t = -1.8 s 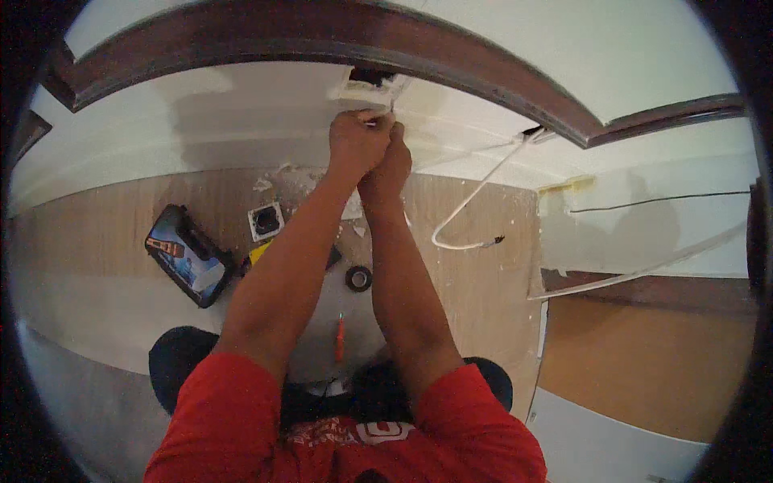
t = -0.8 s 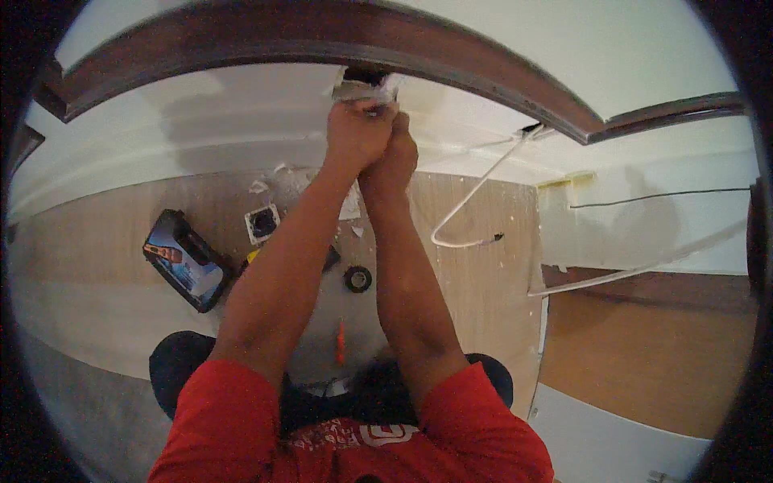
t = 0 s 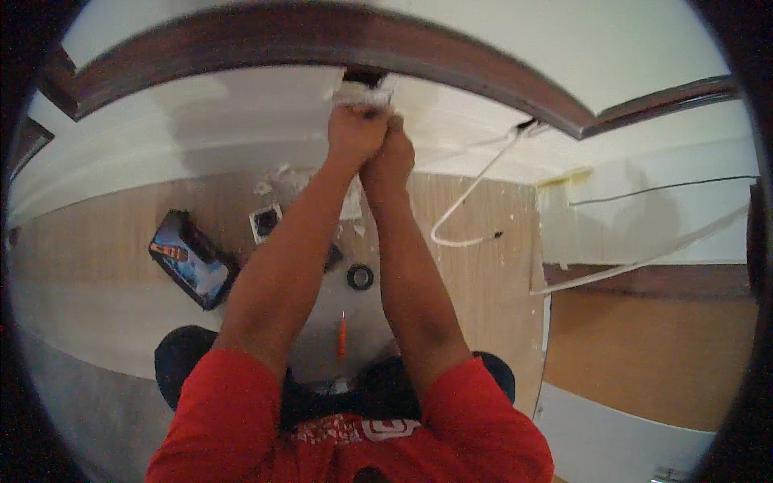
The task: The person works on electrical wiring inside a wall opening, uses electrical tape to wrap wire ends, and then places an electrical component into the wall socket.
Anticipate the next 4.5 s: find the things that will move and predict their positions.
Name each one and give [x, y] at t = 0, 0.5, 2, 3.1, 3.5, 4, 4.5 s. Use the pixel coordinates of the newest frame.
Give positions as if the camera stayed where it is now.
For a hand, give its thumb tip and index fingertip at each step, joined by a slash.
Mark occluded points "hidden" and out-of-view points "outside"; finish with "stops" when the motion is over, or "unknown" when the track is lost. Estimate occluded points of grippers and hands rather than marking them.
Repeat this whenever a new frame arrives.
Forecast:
orange hacksaw blade: hidden [385, 153] hidden [380, 189] [391, 190] stops
left hand: [386, 113]/[378, 117] [389, 90]/[379, 102] [383, 116]/[377, 123] [372, 91]/[373, 95] [375, 88]/[369, 91] [366, 100]/[366, 104] [378, 93]/[373, 94]
right hand: [362, 130]/[380, 130] [380, 127]/[379, 133] [366, 130]/[376, 132] [410, 126]/[400, 128] [422, 129]/[411, 128] stops

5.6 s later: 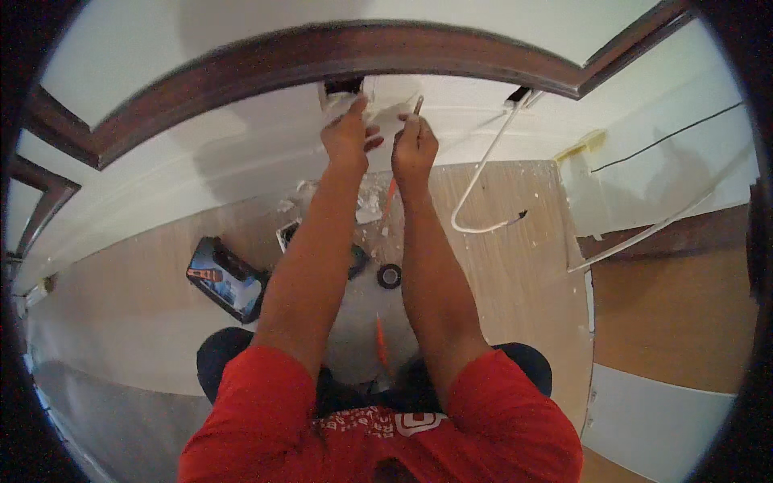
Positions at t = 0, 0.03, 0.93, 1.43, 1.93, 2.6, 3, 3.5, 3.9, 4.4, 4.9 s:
orange hacksaw blade: [395, 184] [403, 183] [414, 182] [395, 176] [373, 192] [320, 195] [334, 200] [360, 194] [363, 206] [392, 210] [387, 213]
left hand: [371, 101]/[368, 111] [373, 98]/[370, 108] [371, 95]/[369, 95] [316, 112]/[321, 122] [361, 119]/[362, 127] [329, 115]/[328, 131] [318, 111]/[314, 125] [333, 111]/[328, 131] [349, 108]/[349, 121] [362, 107]/[361, 114] [355, 104]/[355, 112]
right hand: [416, 122]/[405, 122] [419, 122]/[408, 123] [431, 114]/[419, 120] [413, 112]/[400, 115] [366, 124]/[361, 132] [334, 124]/[329, 130] [335, 130]/[328, 130] [346, 126]/[337, 130] [363, 136]/[351, 144] [383, 151]/[381, 155] [387, 154]/[387, 151]

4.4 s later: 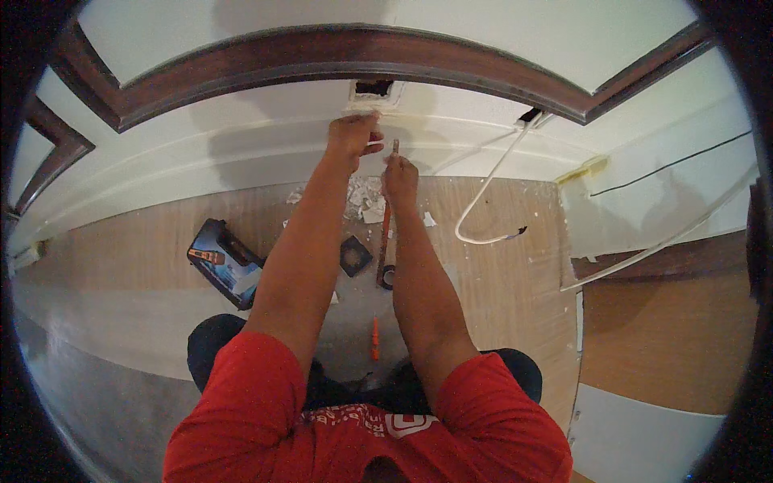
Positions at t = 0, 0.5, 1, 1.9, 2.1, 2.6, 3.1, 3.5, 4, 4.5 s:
orange hacksaw blade: [388, 215] [384, 217] [386, 194] [391, 187] [389, 187] [396, 184] [401, 177] [400, 172] [410, 174] [375, 190]
left hand: [372, 113]/[370, 120] [366, 110]/[364, 117] [368, 145]/[363, 147] [374, 95]/[382, 98] [375, 93]/[383, 98] [379, 95]/[379, 105] [379, 90]/[385, 99] [378, 90]/[384, 92] [385, 100]/[391, 96] [374, 105]/[373, 109]
right hand: [385, 158]/[382, 161] [389, 160]/[389, 158] [386, 130]/[379, 135] [384, 97]/[375, 101] [376, 103]/[376, 108] [380, 97]/[375, 109] [384, 96]/[381, 103] [384, 97]/[385, 100] [387, 104]/[386, 108] [376, 109]/[364, 118]

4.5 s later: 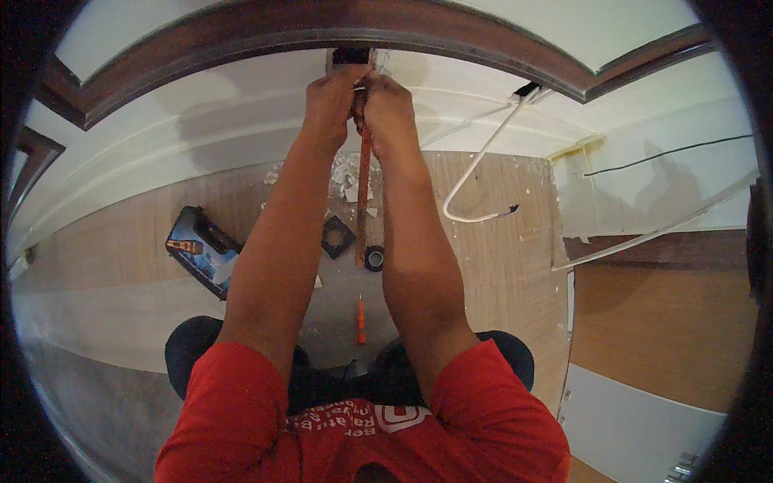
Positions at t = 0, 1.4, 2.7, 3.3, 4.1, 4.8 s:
orange hacksaw blade: [365, 167] [371, 165] [373, 152] [349, 149] [334, 150] [330, 148]
left hand: [364, 73]/[363, 78] [364, 81]/[363, 85] [363, 82]/[369, 79] [362, 81]/[371, 84] [352, 86]/[361, 86] [350, 78]/[358, 76]

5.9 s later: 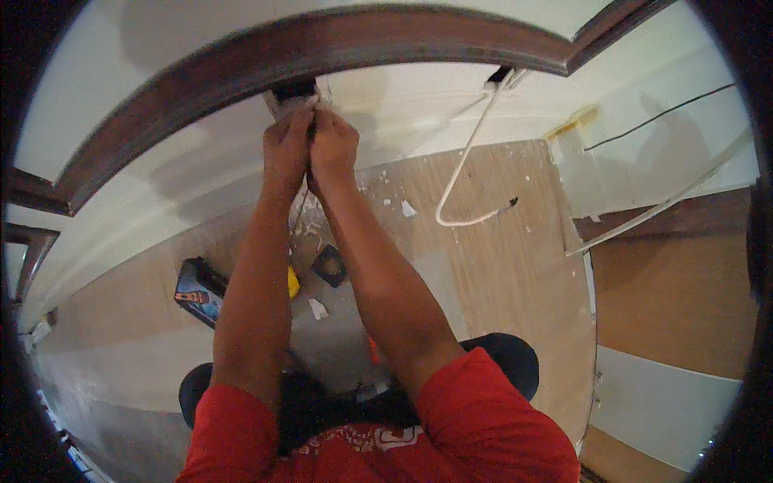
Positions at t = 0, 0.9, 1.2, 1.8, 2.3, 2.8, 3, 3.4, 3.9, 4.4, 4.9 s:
orange hacksaw blade: [304, 193] [297, 183] [301, 187] [306, 188] [321, 194] [361, 194] [359, 207] [352, 197] [345, 207] [315, 198] [318, 197]
left hand: [308, 112]/[314, 116] [307, 108]/[313, 111] [304, 107]/[308, 111] [307, 104]/[306, 113] [307, 108]/[315, 115] [326, 102]/[328, 89] [317, 97]/[317, 90] [303, 100]/[313, 113] [322, 112]/[330, 116] [327, 108]/[331, 111] [326, 113]/[323, 107]
right hand: [323, 105]/[304, 117] [320, 105]/[304, 112] [320, 106]/[303, 115] [314, 101]/[298, 110] [320, 110]/[302, 117] [342, 130]/[327, 142] [340, 131]/[328, 140] [337, 125]/[325, 135] [333, 122]/[323, 135] [330, 116]/[319, 126] [328, 109]/[318, 125]

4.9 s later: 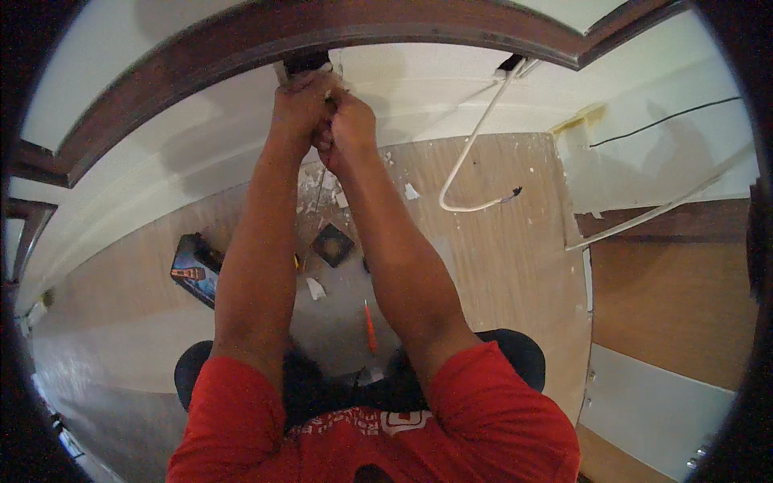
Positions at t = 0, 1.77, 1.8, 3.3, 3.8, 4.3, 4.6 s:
orange hacksaw blade: [324, 173] [332, 168] [331, 168] [330, 165] [339, 163] [341, 169] [339, 175]
left hand: [336, 90]/[333, 85] [333, 68]/[334, 71] [333, 68]/[335, 69] [331, 73]/[331, 74] [330, 66]/[331, 75] [322, 68]/[331, 80] [322, 71]/[330, 83]

